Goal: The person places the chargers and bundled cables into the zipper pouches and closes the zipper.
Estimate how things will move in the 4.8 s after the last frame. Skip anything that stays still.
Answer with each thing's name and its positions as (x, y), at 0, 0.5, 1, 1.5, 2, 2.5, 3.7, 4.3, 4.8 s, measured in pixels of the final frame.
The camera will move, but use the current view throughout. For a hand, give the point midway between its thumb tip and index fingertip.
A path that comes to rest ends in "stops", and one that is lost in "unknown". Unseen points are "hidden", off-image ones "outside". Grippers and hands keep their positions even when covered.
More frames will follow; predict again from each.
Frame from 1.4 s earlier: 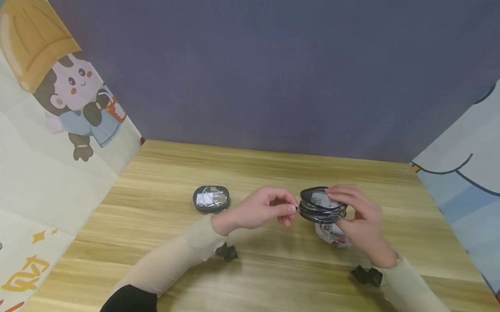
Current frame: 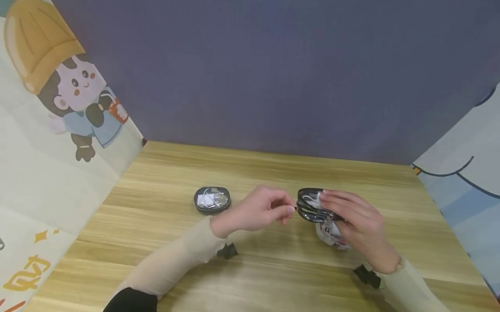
black zipper pouch with clear window: (320, 206) (319, 209) (320, 210) (323, 211) (318, 208) (324, 203) (339, 201) (343, 208) hidden
left hand: (297, 215) (298, 214) (291, 210) (291, 210) (293, 212) (294, 215) (280, 218) (278, 221) unknown
right hand: (331, 206) (328, 210) (332, 212) (338, 214) (333, 212) (340, 208) (349, 207) (352, 217) unknown

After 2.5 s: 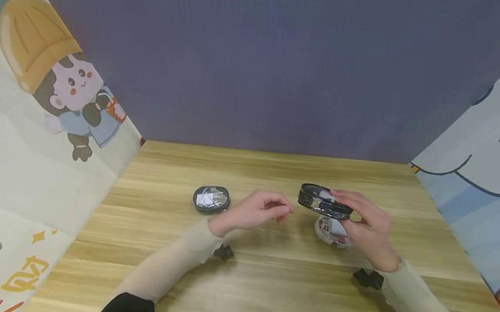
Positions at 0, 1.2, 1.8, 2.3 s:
black zipper pouch with clear window: (324, 201) (338, 200) (343, 206) hidden
left hand: (293, 214) (279, 217) (278, 221) unknown
right hand: (340, 206) (348, 206) (351, 215) unknown

